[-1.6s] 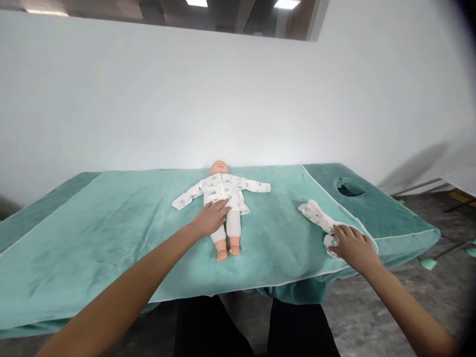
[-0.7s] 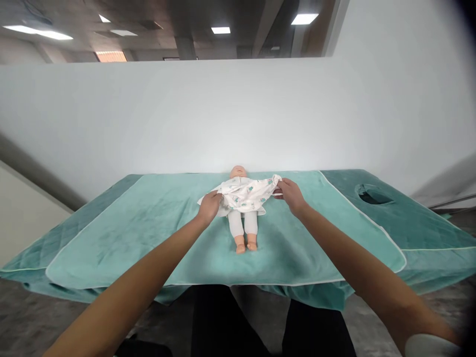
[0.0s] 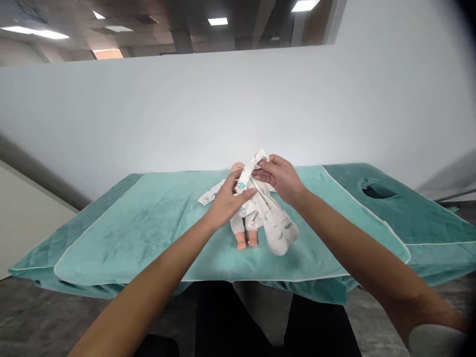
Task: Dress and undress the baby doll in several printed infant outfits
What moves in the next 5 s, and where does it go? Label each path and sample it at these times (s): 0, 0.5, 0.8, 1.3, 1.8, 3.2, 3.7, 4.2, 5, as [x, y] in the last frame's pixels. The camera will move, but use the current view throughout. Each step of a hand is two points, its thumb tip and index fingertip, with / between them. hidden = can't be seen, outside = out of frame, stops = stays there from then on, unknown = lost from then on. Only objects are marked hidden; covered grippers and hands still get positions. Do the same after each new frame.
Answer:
printed baby pants: [265, 203] [251, 209] [243, 224] [244, 232] [254, 230] [244, 257] [254, 237] [256, 212] [265, 214]
baby doll: [242, 208] [242, 208] [242, 208] [242, 208] [242, 208] [242, 208] [244, 196] stops
left hand: [255, 191]/[252, 175] [233, 171]/[237, 177] [214, 162]/[227, 180] [247, 198]/[245, 196] [251, 210]/[254, 200] [254, 233]/[256, 230] [256, 208]/[256, 207] [250, 198]/[246, 195] [264, 215]/[262, 215]
right hand: [257, 162]/[264, 168] [256, 189]/[265, 190] [260, 198]/[248, 192] [251, 194]/[250, 199] [258, 185]/[248, 198] [258, 232]/[254, 233] unknown

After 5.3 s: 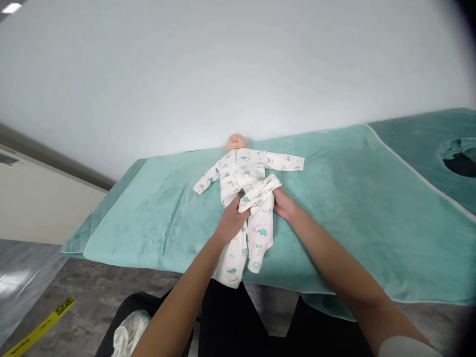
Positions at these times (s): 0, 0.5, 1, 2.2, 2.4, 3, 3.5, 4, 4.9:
printed baby pants: [251, 224] [250, 214] [252, 211] [237, 206] [242, 204] [240, 203] [239, 205] [241, 202] [247, 228]
left hand: [247, 208]/[247, 205] [247, 182]/[246, 181] [244, 181]/[246, 177] [225, 171]/[234, 168] [236, 180]/[238, 177] [227, 174]/[229, 178] [222, 168]/[227, 170] [224, 172]/[232, 172] [231, 227]/[232, 221]
right hand: [263, 184]/[259, 183] [263, 184]/[260, 181] [264, 177]/[262, 177] [234, 164]/[244, 166] [245, 156]/[252, 162] [242, 168]/[241, 170] [233, 191]/[237, 190] [233, 186]/[234, 183] [240, 206]/[240, 206]

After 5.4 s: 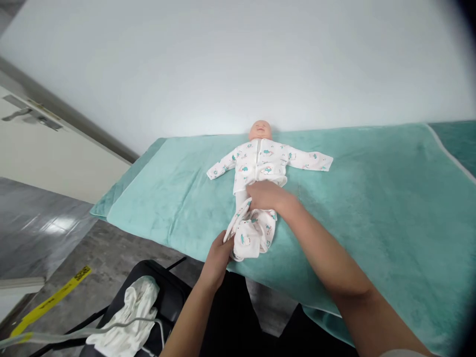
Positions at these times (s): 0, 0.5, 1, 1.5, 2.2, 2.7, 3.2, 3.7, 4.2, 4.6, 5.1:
printed baby pants: [251, 228] [253, 222] [247, 227] [238, 214] [254, 218] [252, 220] [252, 220] [251, 222] [250, 226] [252, 220] [254, 211]
printed long-sleeved baby shirt: [261, 163] [261, 163] [261, 163] [261, 163] [261, 155] [254, 160] [256, 163] [210, 161] stops
left hand: [240, 234]/[241, 230] [235, 209]/[240, 210] [233, 229]/[238, 221] [224, 176]/[226, 189] [252, 178]/[249, 165] [209, 169]/[206, 171] [224, 180]/[227, 177] [231, 187]/[234, 189] [239, 201]/[238, 197] [239, 176]/[232, 180] [242, 164]/[245, 156]
right hand: [250, 208]/[251, 199] [250, 194]/[251, 193] [249, 206]/[251, 200] [253, 194]/[258, 189] [253, 175]/[262, 176] [267, 161]/[274, 156] [325, 166]/[325, 167] [269, 194]/[276, 194] [275, 191]/[270, 184] [276, 179]/[271, 172] [272, 160]/[270, 154]

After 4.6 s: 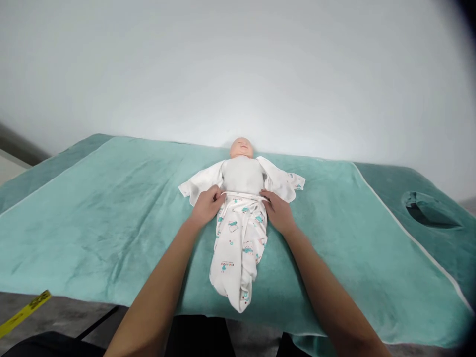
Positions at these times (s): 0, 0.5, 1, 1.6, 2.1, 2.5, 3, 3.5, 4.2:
printed baby pants: [239, 245] [241, 233] [245, 229] [244, 232] [244, 232] [251, 229] [248, 233] [245, 230] [245, 225]
left hand: [226, 194]/[218, 199] [229, 180]/[230, 172] [226, 174]/[225, 179] [224, 185]/[223, 181] [224, 182]/[222, 180] [229, 181]/[231, 181] [227, 190]/[225, 183] [221, 178]/[222, 172] [220, 168]/[221, 171]
right hand: [265, 199]/[259, 192] [260, 179]/[257, 173] unknown

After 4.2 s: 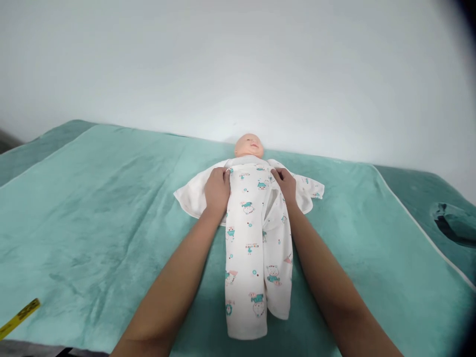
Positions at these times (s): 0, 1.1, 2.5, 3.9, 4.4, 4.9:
printed baby pants: [257, 241] [252, 233] [297, 344] [267, 250] [271, 264] [268, 275]
left hand: [228, 171]/[229, 175] [225, 170]/[224, 174] outside [230, 223]/[235, 210] [227, 232]/[234, 220] [195, 228]/[189, 215]
right hand: [273, 170]/[271, 173] [257, 162]/[258, 165] [294, 352]/[287, 351] [284, 232]/[277, 239] [295, 242]/[284, 245] [317, 227]/[317, 214]

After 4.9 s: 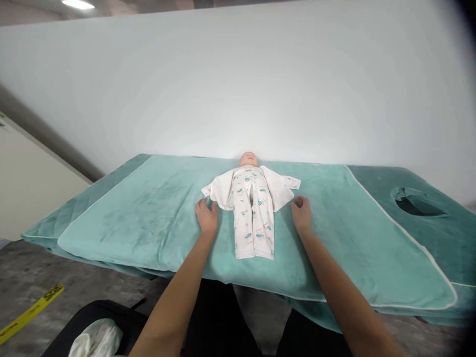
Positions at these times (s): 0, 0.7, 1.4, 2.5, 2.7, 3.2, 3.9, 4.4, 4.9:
printed long-sleeved baby shirt: [222, 188] [247, 184] [254, 186] [253, 189] [252, 188] [252, 189] [249, 183] [249, 183] [248, 188]
left hand: [213, 204]/[210, 198] [214, 200]/[213, 201] [215, 190]/[215, 186] [230, 178]/[234, 180] [231, 179]/[232, 176] [221, 179]/[218, 180] [245, 184]/[247, 176] [236, 166]/[237, 165] [244, 164]/[245, 167]
right hand: [292, 203]/[293, 196] [259, 182]/[262, 183] [281, 184]/[282, 188] [279, 185]/[279, 188] [279, 185]/[280, 188] [278, 184]/[279, 188] [262, 199]/[263, 195] [265, 173]/[265, 179] [248, 170]/[251, 173]

